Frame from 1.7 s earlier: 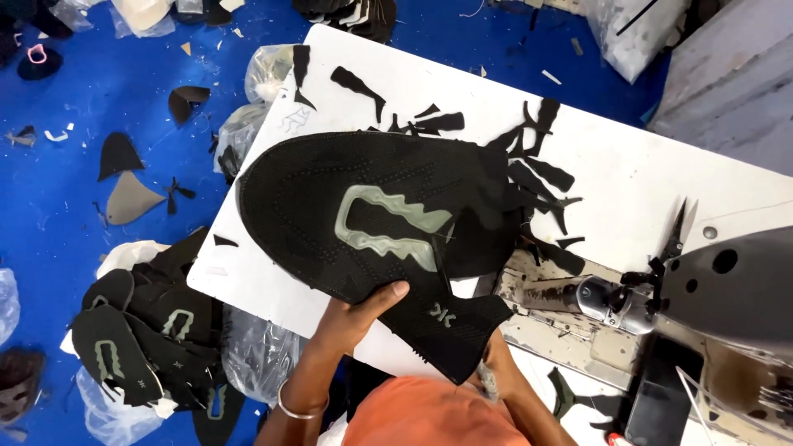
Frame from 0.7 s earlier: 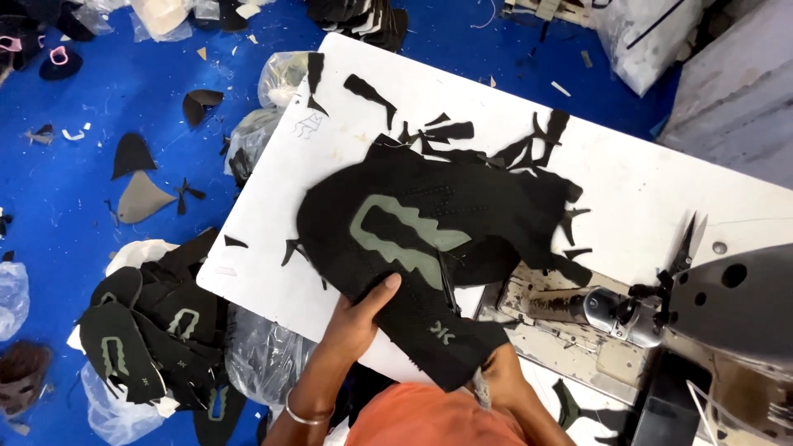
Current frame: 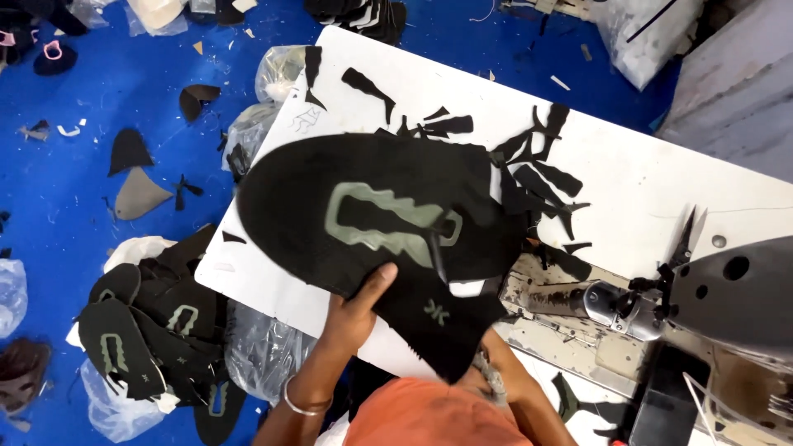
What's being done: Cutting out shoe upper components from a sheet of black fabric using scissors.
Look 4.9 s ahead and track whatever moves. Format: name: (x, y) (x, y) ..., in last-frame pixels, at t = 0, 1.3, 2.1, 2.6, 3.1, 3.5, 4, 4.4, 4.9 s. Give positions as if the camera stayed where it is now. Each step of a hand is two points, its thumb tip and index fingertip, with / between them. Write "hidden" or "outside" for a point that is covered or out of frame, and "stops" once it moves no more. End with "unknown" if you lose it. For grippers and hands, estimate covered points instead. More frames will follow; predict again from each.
black shoe upper with green lace trim: (382, 233) (424, 231) (423, 249) (426, 257) (423, 257) (418, 257) (419, 247) (418, 255) (416, 256)
scissors with cloth-wrapped handle: (446, 291) (436, 326) (447, 324) (452, 322) (444, 318) (444, 313) stops
left hand: (395, 282)/(395, 266) (390, 259)/(384, 226) (404, 274)/(399, 257) (409, 280)/(410, 255) (406, 280)/(406, 250) (407, 279)/(406, 249) (408, 277)/(402, 259) (395, 275)/(395, 237) (403, 278)/(401, 243)
right hand: (461, 373)/(461, 316) (416, 376)/(419, 334) (430, 384)/(421, 334) (434, 377)/(434, 340) (434, 373)/(436, 342) (437, 367)/(422, 321) (428, 350)/(426, 330) (422, 359)/(422, 322) (426, 345)/(435, 323)

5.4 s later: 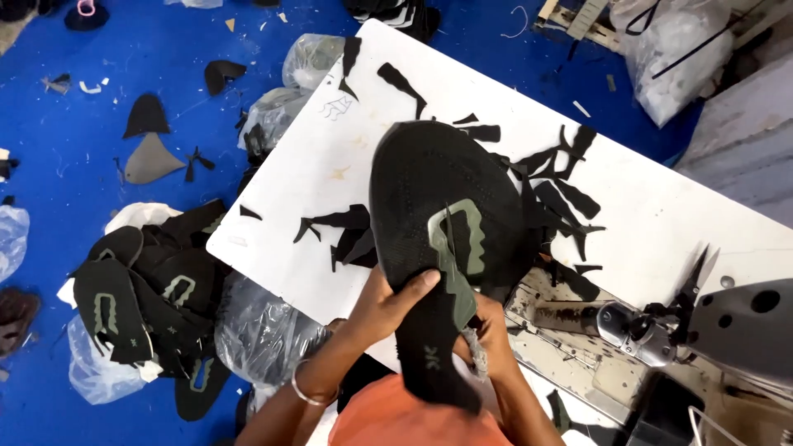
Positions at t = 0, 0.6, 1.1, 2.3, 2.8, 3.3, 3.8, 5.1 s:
black shoe upper with green lace trim: (440, 242) (439, 259) (441, 259) (460, 237) (482, 258) (461, 252) (471, 260) (442, 239)
scissors with cloth-wrapped handle: (462, 304) (461, 292) (453, 286) (441, 244) (455, 247) (421, 259) (427, 256) (440, 254)
left hand: (431, 277)/(429, 254) (424, 256)/(424, 230) (421, 259)/(418, 208) (391, 245)/(397, 209) (419, 256)/(415, 227) (385, 250)/(387, 217) (421, 252)/(406, 215) (468, 347)/(481, 325)
right hand: (449, 331)/(443, 311) (445, 340)/(436, 305) (446, 333)/(442, 294) (375, 358)/(377, 311) (412, 365)/(420, 350) (438, 340)/(443, 324) (429, 353)/(428, 324) (425, 323)/(427, 302)

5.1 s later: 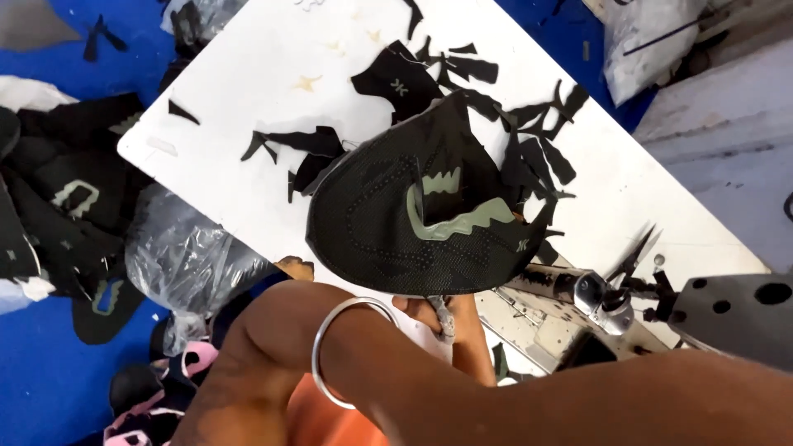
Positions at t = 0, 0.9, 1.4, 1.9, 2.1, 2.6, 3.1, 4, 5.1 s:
black shoe upper with green lace trim: (428, 213) (431, 220) (433, 221) (454, 215) (458, 199) (466, 202) (474, 201) (450, 161) (420, 158)
right hand: (398, 302)/(404, 281) (403, 295)/(404, 276) (410, 304)/(410, 288) (419, 310)/(414, 301) (422, 303)/(422, 276) (432, 336)/(433, 282) unknown

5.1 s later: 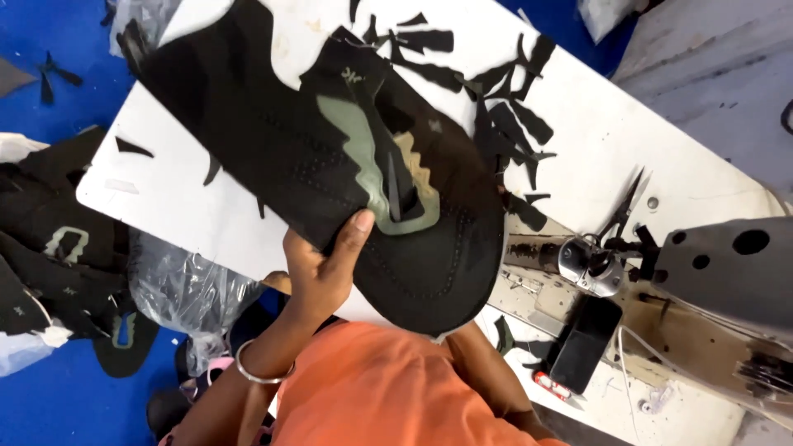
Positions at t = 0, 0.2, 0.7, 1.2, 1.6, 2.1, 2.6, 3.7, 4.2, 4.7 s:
black shoe upper with green lace trim: (365, 173) (366, 170) (373, 182) (366, 168) (365, 174) (381, 180) (380, 179) (385, 191) (380, 190) (364, 207)
left hand: (365, 217)/(363, 208) (364, 211)/(358, 198) (370, 202)/(367, 202) (368, 201)/(366, 194) (376, 202)/(372, 191) (380, 210)/(377, 197) (381, 212)/(377, 193) (382, 204)/(380, 188) (369, 203)/(364, 191) (347, 222)/(342, 191)

